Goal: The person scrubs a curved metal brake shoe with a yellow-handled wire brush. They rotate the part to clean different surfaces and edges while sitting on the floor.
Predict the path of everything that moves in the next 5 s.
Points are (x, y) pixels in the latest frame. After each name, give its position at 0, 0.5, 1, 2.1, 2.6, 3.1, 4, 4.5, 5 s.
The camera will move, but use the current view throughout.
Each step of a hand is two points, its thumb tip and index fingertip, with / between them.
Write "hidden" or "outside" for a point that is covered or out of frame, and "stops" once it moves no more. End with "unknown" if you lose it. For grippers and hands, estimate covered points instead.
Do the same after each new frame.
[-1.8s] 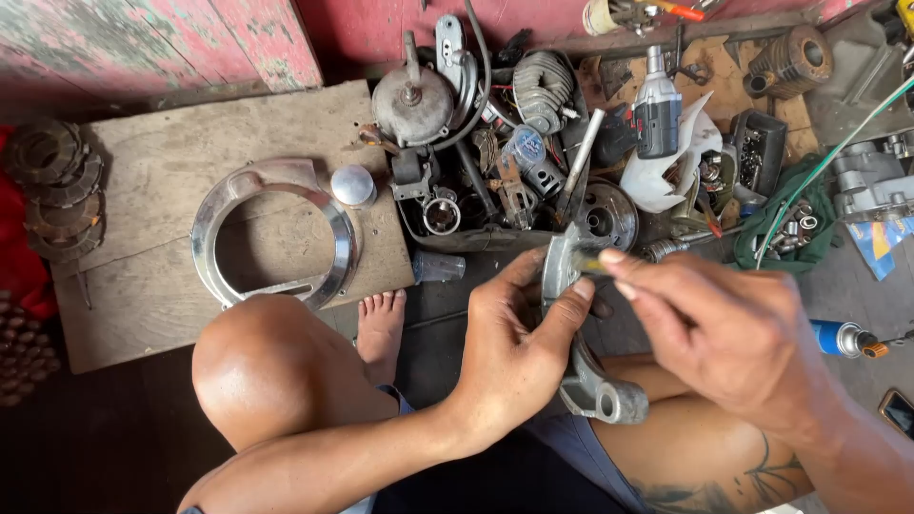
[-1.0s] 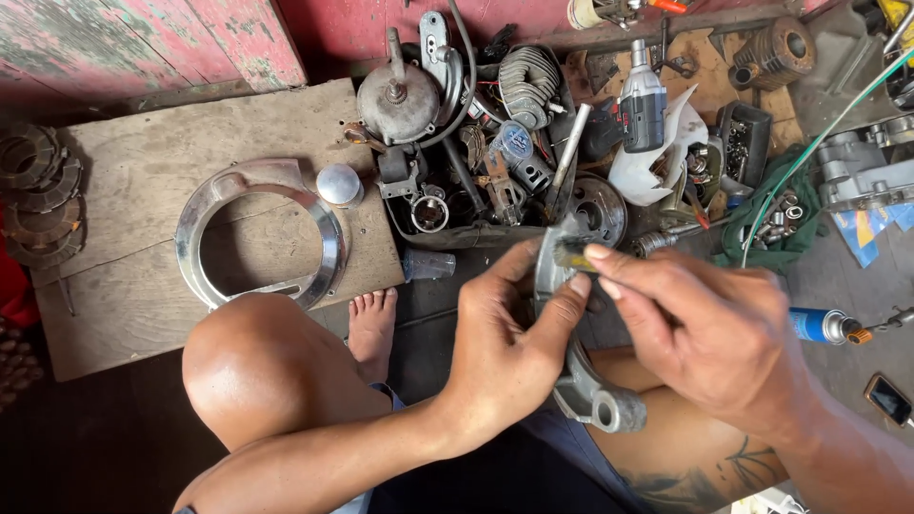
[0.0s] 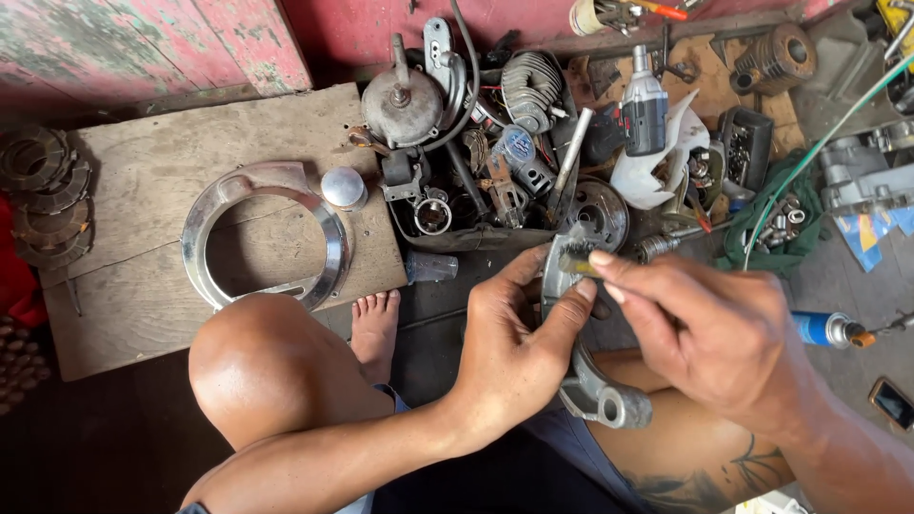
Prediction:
yellow-handled wire brush: (598, 274) (600, 274) (607, 281) (663, 273) (673, 265) (621, 288) (616, 288) (613, 287) (639, 280)
left hand: (588, 284)/(595, 269) (587, 284)/(596, 260) (590, 287)/(593, 254) (591, 290)/(598, 255) (584, 283)/(586, 254) (583, 296)/(585, 263) (586, 292)/(589, 255) (586, 288)/(588, 253) (588, 285)/(589, 247)
right hand: (622, 293)/(609, 268) (628, 292)/(609, 268) (631, 301)/(616, 278) (629, 279)/(648, 247) (676, 276)/(673, 236) (645, 299)/(635, 283) (636, 306)/(629, 298) (637, 307)/(627, 296) (662, 298)/(653, 275)

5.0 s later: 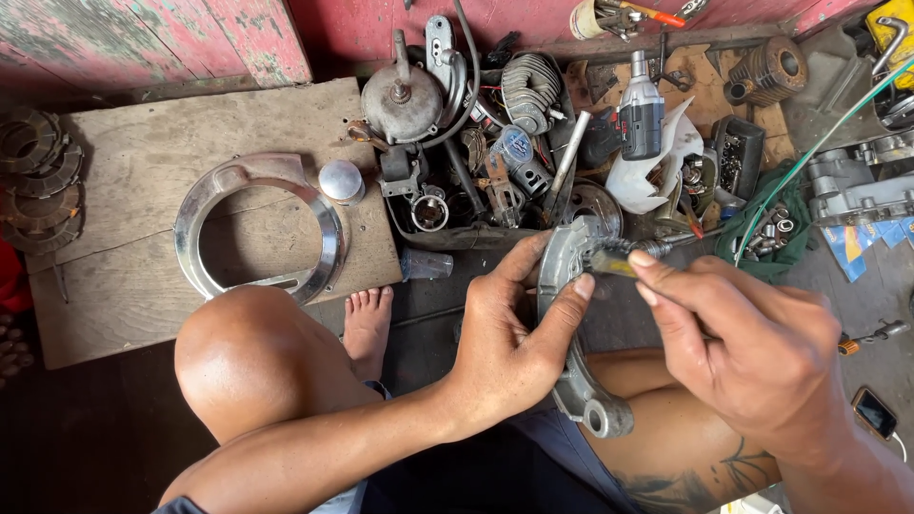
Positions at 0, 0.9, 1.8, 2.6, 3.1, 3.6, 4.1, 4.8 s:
curved metal brake shoe: (573, 358) (574, 355) (570, 356) (579, 282) stops
yellow-handled wire brush: (636, 274) (621, 274) (690, 262) (705, 289) (653, 307) (654, 304) (705, 251) (674, 333)
left hand: (586, 277)/(587, 241) (586, 278)/(589, 241) (601, 281)/(604, 238) (621, 296)/(627, 256) (609, 290)/(607, 253) (614, 292)/(612, 252) (623, 294)/(618, 259) (601, 287)/(617, 255)
right hand: (658, 292)/(650, 270) (643, 290)/(634, 279) (680, 271)/(683, 240) (698, 292)/(699, 256) (671, 325)/(661, 301) (678, 324)/(663, 299) (717, 249)/(698, 225) (677, 337)/(629, 310)

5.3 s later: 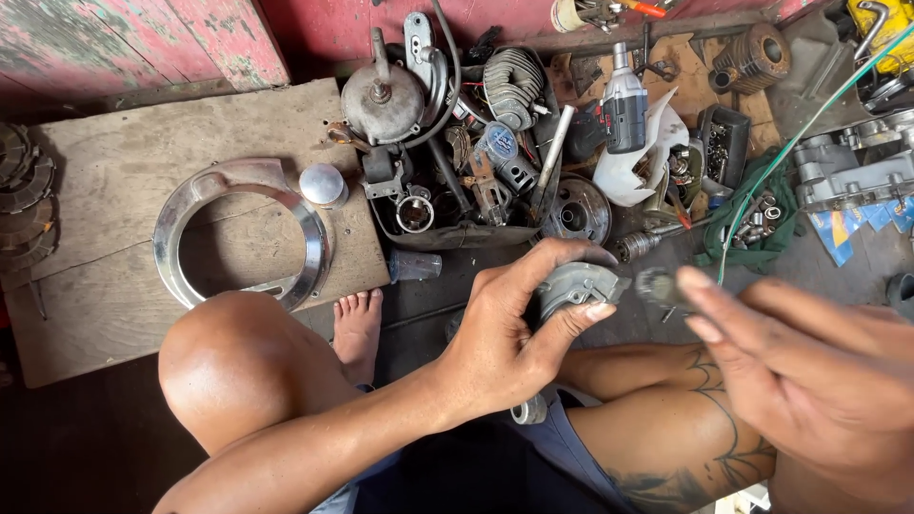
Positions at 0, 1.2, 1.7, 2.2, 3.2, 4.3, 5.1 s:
yellow-handled wire brush: (691, 307) (729, 281) (610, 305) (609, 301) (607, 312) (626, 305) (628, 293)
left hand: (609, 305)/(608, 264) (611, 314)/(613, 274) (591, 291)/(588, 257) (589, 291)/(587, 259) (589, 292)/(588, 261) (594, 295)/(590, 260) (599, 295)/(592, 258)
right hand: (706, 310)/(695, 271) (728, 303)/(730, 243) (627, 312)/(602, 280) (640, 324)/(602, 278) (647, 319)/(598, 296) (649, 314)/(599, 289) (660, 310)/(625, 281)

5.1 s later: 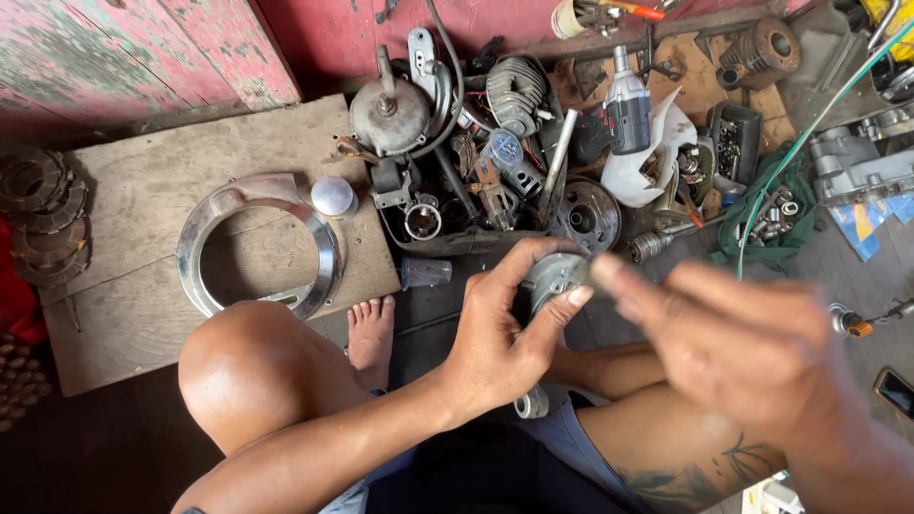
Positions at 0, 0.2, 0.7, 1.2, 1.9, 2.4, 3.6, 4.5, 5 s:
curved metal brake shoe: (546, 284) (547, 287) (547, 284) (557, 291) (550, 288) (557, 306) (536, 220) (500, 240) (506, 258)
yellow-handled wire brush: (617, 288) (619, 284) (601, 312) (615, 269) (637, 278) (707, 266) (704, 190) (564, 215) (590, 221)
left hand: (589, 291)/(582, 256) (589, 293)/(581, 259) (586, 291)/(584, 256) (596, 302)/(587, 265) (594, 295)/(587, 255) (595, 317)/(598, 269) (582, 225)/(570, 175) (530, 235)/(522, 207) (536, 258)/(529, 221)
right hand: (649, 305)/(613, 277) (637, 294)/(624, 271) (636, 312)/(594, 287) (656, 271)/(617, 252) (654, 270)/(640, 247) (706, 279)/(707, 222) (724, 244)/(703, 149) (600, 258)/(569, 208) (620, 262)/(601, 206)

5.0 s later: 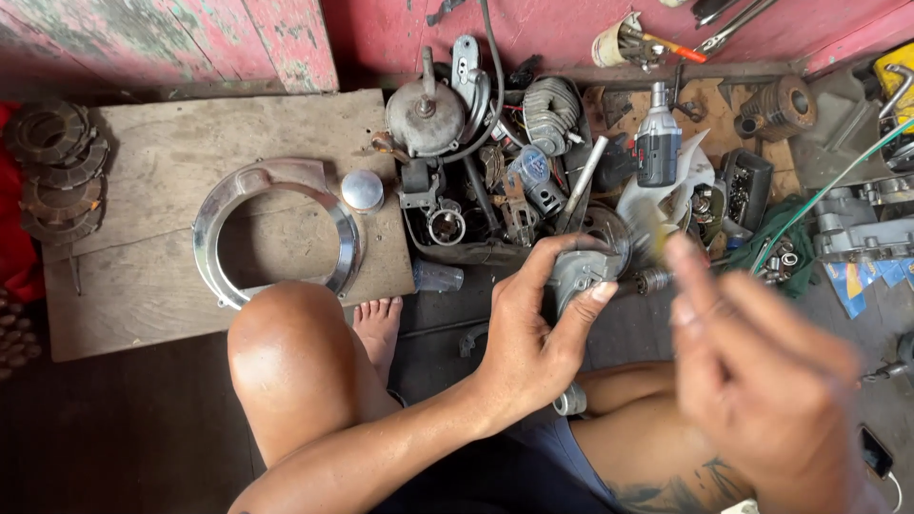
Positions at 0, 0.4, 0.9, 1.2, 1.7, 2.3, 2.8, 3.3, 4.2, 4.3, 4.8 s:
curved metal brake shoe: (573, 281) (565, 276) (563, 276) (564, 275) (574, 283) (577, 283) (582, 285) (573, 272) (576, 298) (584, 286) (595, 258)
yellow-handled wire brush: (667, 257) (637, 267) (621, 288) (639, 271) (654, 285) (662, 280) (669, 276) (727, 275) (679, 330) (687, 333) (715, 300)
left hand: (608, 286)/(599, 248) (598, 275)/(588, 247) (594, 275)/(587, 248) (597, 275)/(588, 249) (614, 291)/(606, 261) (617, 289)/(609, 261) (619, 293)/(611, 265) (612, 277)/(607, 250) (555, 264)/(491, 200) (580, 316)/(535, 217) (619, 343)/(613, 294)
right hand: (691, 301)/(683, 244) (667, 319)/(651, 264) (659, 347)/(634, 292) (679, 323)/(649, 270) (698, 330)/(664, 283) (704, 329)/(673, 285) (715, 325)/(686, 280) (737, 309)/(739, 255) (604, 370)/(664, 325) (608, 360)/(666, 334) (722, 334)/(706, 265)

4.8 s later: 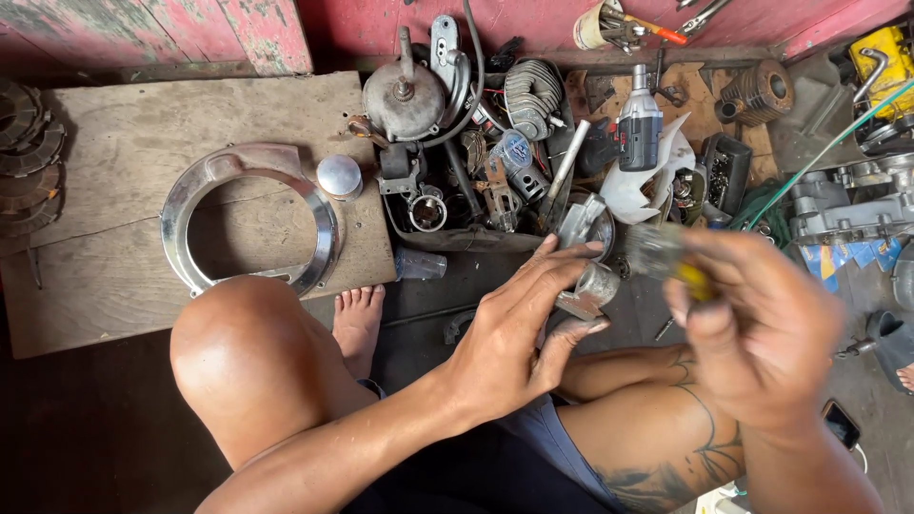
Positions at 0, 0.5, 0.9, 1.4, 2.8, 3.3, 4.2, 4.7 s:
curved metal brake shoe: (571, 236) (546, 217) (578, 246) (530, 348) (536, 335) (539, 339) (537, 328) (541, 346)
yellow-handled wire brush: (691, 276) (629, 333) (754, 298) (677, 290) (639, 335) (640, 337) (619, 335) (633, 342)
left hand: (596, 321)/(590, 272) (564, 302)/(581, 268) (575, 319)/(576, 255) (540, 254)/(583, 278) (552, 275)/(580, 259) (558, 276)/(576, 253) (544, 264)/(568, 241) (548, 271)/(577, 249)
right hand: (697, 309)/(683, 241) (650, 337)/(645, 313) (750, 315)/(762, 261) (683, 297)/(678, 274) (650, 357)/(643, 312) (651, 343)/(642, 322) (636, 354)/(625, 333) (654, 354)/(640, 340)

